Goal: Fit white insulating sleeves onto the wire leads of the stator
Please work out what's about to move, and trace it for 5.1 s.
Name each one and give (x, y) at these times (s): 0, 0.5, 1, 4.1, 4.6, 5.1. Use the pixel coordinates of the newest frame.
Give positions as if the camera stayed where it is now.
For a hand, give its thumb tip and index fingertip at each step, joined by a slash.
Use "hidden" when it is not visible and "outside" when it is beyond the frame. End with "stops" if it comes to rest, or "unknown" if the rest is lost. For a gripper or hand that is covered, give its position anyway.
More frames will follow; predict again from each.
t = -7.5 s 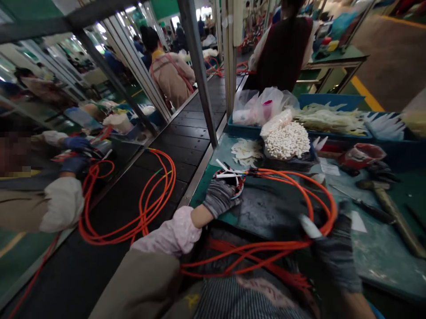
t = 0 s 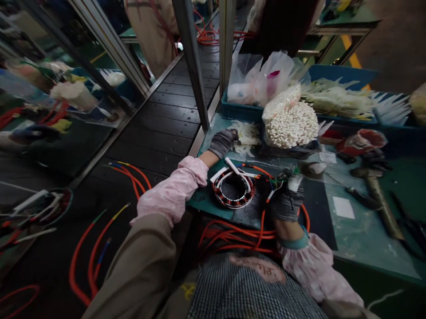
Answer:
stator ring with orange cables: (233, 188) (236, 188) (237, 188) (265, 209) (264, 208) (239, 184)
green circuit board on an orange lead: hidden (293, 184) (283, 175) (252, 222) (250, 217) (231, 190)
left hand: (237, 140)/(235, 137) (234, 202)/(241, 187) (233, 206)/(243, 198) (261, 223)/(270, 196) (259, 219)/(266, 188) (241, 192)/(232, 159)

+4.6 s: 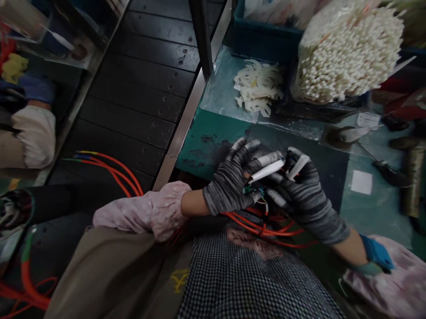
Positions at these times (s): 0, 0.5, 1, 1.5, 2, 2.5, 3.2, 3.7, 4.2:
stator ring with orange cables: (268, 177) (247, 150) stops
green circuit board on an orange lead: (253, 188) (234, 157) (238, 159) (242, 161) (245, 162) (252, 163) stops
white cable tie: hidden hidden hidden hidden hidden hidden hidden (357, 96) (304, 197)
left hand: (263, 191)/(281, 158) (246, 160)/(240, 118) (251, 178)/(251, 163) (246, 174)/(253, 161) (241, 174)/(252, 171) (250, 173)/(251, 168) stops

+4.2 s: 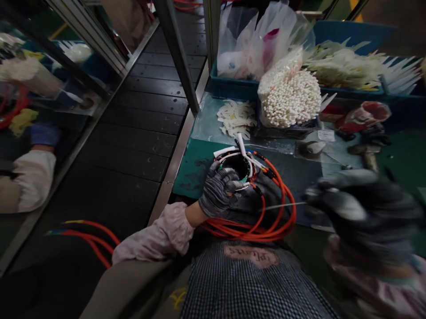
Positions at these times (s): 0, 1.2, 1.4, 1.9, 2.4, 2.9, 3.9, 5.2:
white cable tie: (285, 205) (245, 185) (247, 185) (245, 180) (252, 173) (258, 181) (257, 164) (263, 162)
left hand: (242, 190)/(242, 186) (244, 192)/(244, 186) (243, 192)/(244, 186) (245, 191)/(241, 186) (239, 189)/(243, 185) (224, 183)/(224, 183) (231, 190)/(228, 190) (233, 196)/(229, 188)
right hand: (318, 186)/(322, 179) (246, 176)/(242, 174) (247, 176)/(245, 174) (247, 189)/(245, 185) (255, 151)/(252, 141) (239, 162)/(229, 156) (263, 121)/(269, 116) (262, 225)/(247, 216)

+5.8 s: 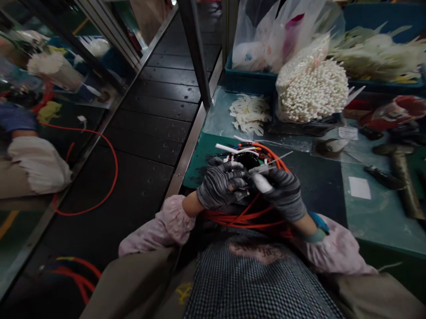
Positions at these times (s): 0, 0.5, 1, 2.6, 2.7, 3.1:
green circuit board on an orange lead: hidden hidden hidden (256, 177) (256, 178) (256, 188)
white cable tie: (279, 158) (279, 159) (280, 158) (275, 157) (276, 159) (283, 184)
white cable tie: (250, 180) (251, 188) (252, 188) (248, 193) (248, 193) (246, 212)
small white glue bottle: (337, 145) (337, 145) (337, 145) hidden hidden (259, 208)
left hand: (245, 191)/(245, 184) (246, 190)/(243, 185) (247, 190)/(242, 184) (246, 157)/(243, 152) (245, 155)/(241, 152) (239, 164)/(241, 152)

